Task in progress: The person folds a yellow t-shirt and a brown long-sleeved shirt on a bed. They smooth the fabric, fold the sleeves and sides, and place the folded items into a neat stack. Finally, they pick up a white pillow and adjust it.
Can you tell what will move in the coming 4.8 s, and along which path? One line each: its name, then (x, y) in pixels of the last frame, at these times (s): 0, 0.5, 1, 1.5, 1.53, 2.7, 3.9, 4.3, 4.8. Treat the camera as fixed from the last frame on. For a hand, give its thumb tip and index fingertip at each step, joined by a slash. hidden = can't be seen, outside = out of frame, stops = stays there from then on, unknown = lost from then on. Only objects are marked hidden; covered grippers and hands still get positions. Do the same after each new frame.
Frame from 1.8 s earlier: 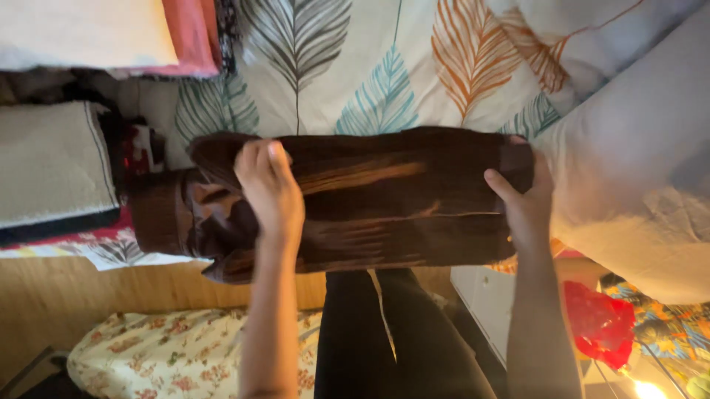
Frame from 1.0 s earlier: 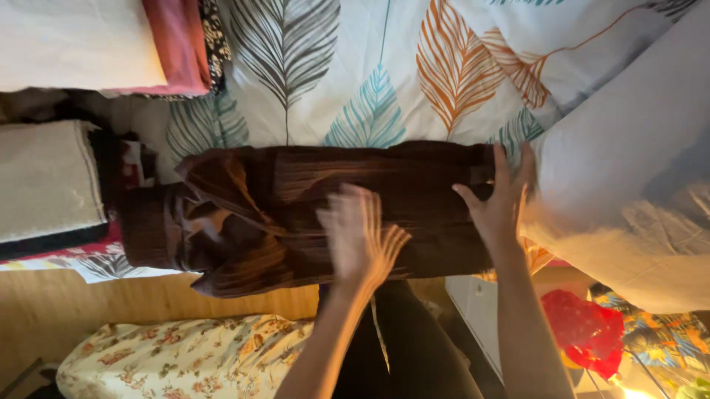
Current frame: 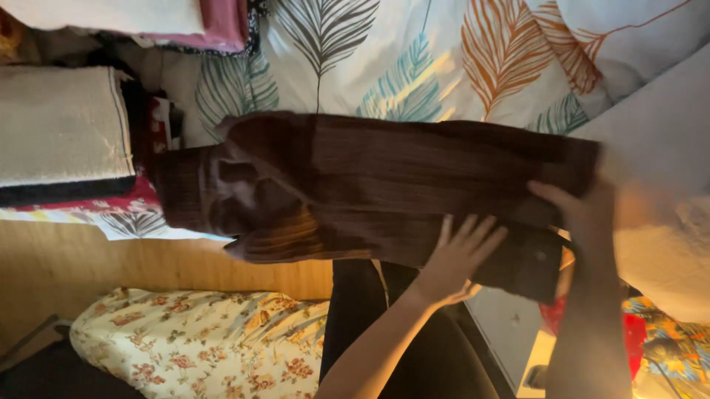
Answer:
brown long-sleeved shirt: (377, 197) (427, 214) (302, 184) (319, 179) (316, 183) (377, 181) (444, 111) (436, 102) (412, 115)
left hand: (478, 284)/(501, 230) (481, 316)/(487, 277) (296, 248)/(251, 263) (291, 215)/(254, 233) (290, 215)/(251, 234) (348, 179)/(343, 173) (374, 137)/(360, 139) (375, 114)/(348, 106) (339, 132)/(312, 120)
right hand: (536, 188)/(551, 160) (543, 215)/(564, 169) (282, 190)/(291, 150) (317, 151)/(321, 114) (318, 153)/(322, 116) (412, 303)/(424, 243) (516, 119)/(526, 110) (512, 96)/(516, 82) (494, 99)/(505, 91)

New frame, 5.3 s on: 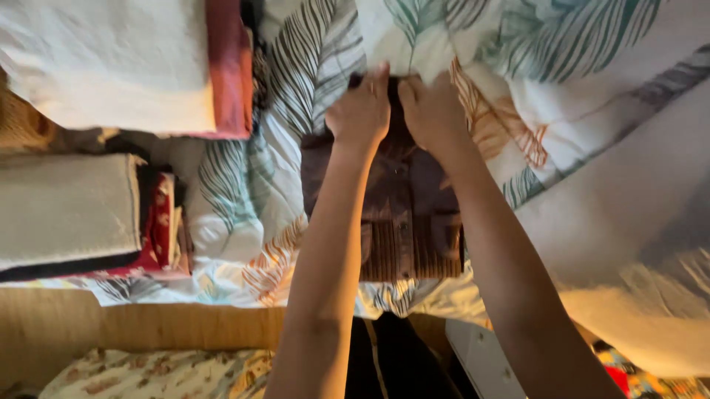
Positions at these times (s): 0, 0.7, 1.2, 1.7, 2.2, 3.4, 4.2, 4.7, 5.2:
brown long-sleeved shirt: (390, 188) (395, 184) (388, 185) (382, 180) (377, 184) (326, 265) (231, 241) (209, 286) outside
left hand: (381, 69)/(372, 82) (341, 176)/(340, 168) (319, 159)/(327, 154) (334, 157)/(333, 138) (384, 170)/(371, 137) (304, 249)/(271, 215) (201, 263)/(183, 246) (254, 319)/(200, 306) outside
right hand: (411, 87)/(413, 74) (469, 183)/(467, 164) (453, 171)/(448, 167) (452, 158)/(450, 139) (400, 166)/(406, 135) (413, 250)/(428, 226) (306, 250)/(320, 233) (300, 279)/(319, 266) (558, 364)/(549, 340)

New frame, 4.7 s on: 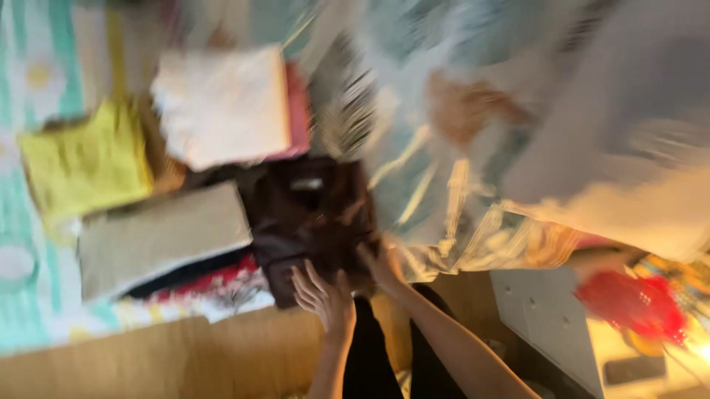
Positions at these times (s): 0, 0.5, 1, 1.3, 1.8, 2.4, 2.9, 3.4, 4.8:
brown long-sleeved shirt: (314, 225) (316, 299) stops
white pillow: (627, 139) (627, 139) (627, 139) outside (608, 124) (586, 138) (602, 78) (570, 90) (535, 137)
left hand: (338, 269)/(302, 261) (533, 246)/(513, 213) outside outside unknown
right hand: (360, 247)/(371, 237) (551, 217)/(542, 208) outside outside outside unknown

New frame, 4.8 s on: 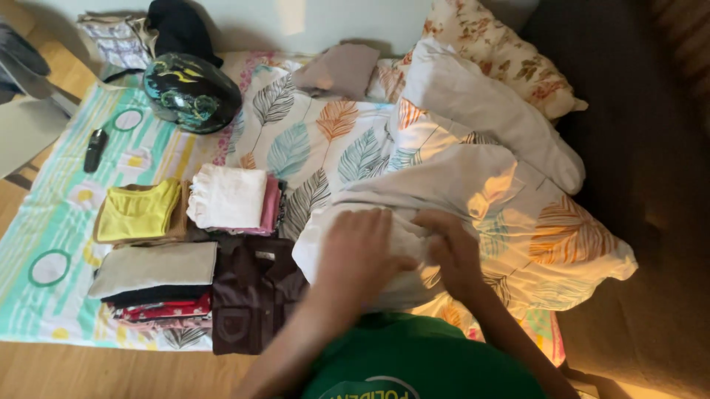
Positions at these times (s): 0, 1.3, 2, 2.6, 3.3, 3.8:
white pillow: (394, 227) (404, 233) (345, 230) (350, 227) (341, 202) (386, 176)
thin white pillowcase: (444, 183) (471, 241) (424, 277) (441, 280) (410, 299) (408, 280)
left hand: (413, 267)/(384, 214) (365, 298)/(354, 281) (441, 241)/(408, 189) (270, 151)/(260, 156) (370, 194)/(340, 196) (400, 226)/(374, 194)
right hand: (430, 239)/(426, 220) (499, 159)/(500, 148) (504, 219)/(499, 212) (496, 238)/(477, 234) (440, 253)/(442, 245) (442, 247)/(430, 247)

